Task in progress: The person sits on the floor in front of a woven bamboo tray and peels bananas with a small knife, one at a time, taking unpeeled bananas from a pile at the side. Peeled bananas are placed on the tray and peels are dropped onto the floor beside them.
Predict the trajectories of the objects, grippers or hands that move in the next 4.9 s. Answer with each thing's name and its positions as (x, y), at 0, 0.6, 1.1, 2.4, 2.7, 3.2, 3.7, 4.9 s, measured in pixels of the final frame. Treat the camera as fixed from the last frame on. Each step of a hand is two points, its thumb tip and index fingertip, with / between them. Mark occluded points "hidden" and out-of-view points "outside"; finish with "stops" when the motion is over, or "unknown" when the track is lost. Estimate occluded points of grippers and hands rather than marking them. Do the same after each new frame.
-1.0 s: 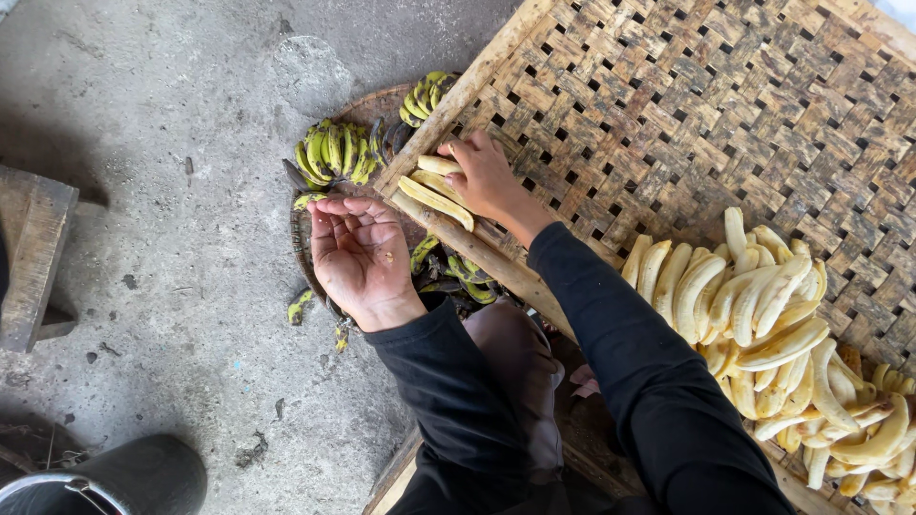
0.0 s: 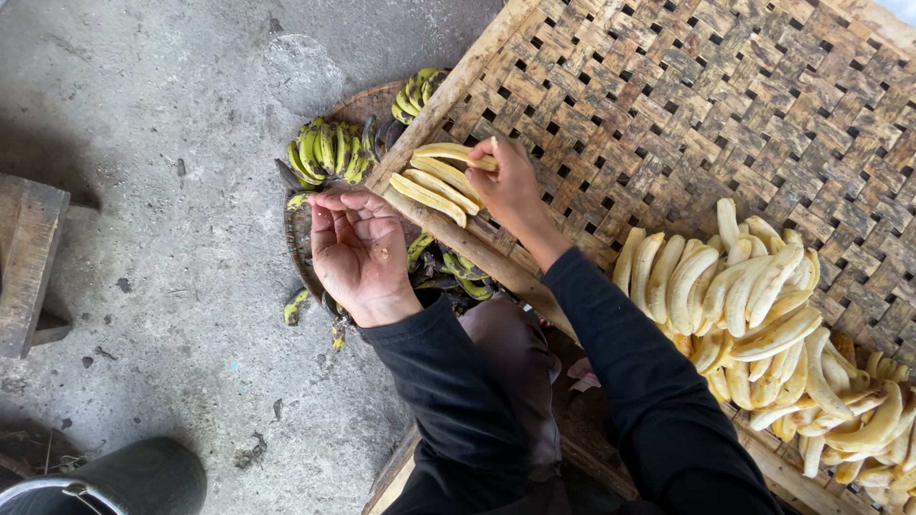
peeled banana slice: (644, 269) (644, 269) (644, 269) (486, 138) (475, 136) (499, 94) (488, 134) (497, 131)
left hand: (311, 205)/(311, 200) (317, 203)/(318, 198) (325, 214)/(324, 209) (348, 189)/(347, 179) (349, 192)/(347, 181) (366, 188)/(366, 179) stops
right hand: (464, 162)/(472, 156) (486, 175)/(487, 164) (634, 266)/(638, 238) (498, 153)/(514, 137) (467, 149)/(481, 121) (489, 110)/(502, 96) (509, 150)/(509, 140) (620, 251)/(620, 236)

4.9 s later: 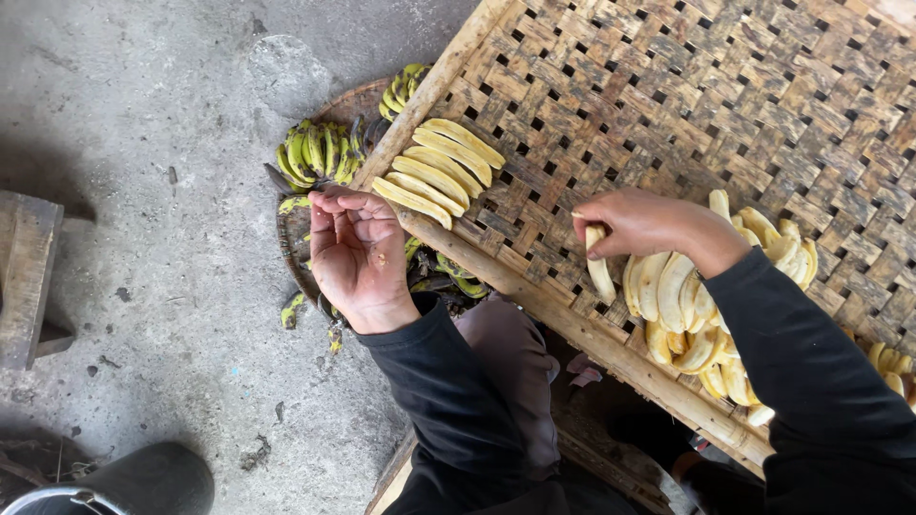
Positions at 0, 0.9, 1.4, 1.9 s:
peeled banana slice: (598, 265) (476, 96) (471, 95) (478, 67)
left hand: (312, 206)/(310, 198) (339, 175)/(334, 165) stops
right hand: (589, 255)/(590, 238) (456, 107)/(468, 84) (455, 111)/(464, 81) (461, 86)/(483, 66)

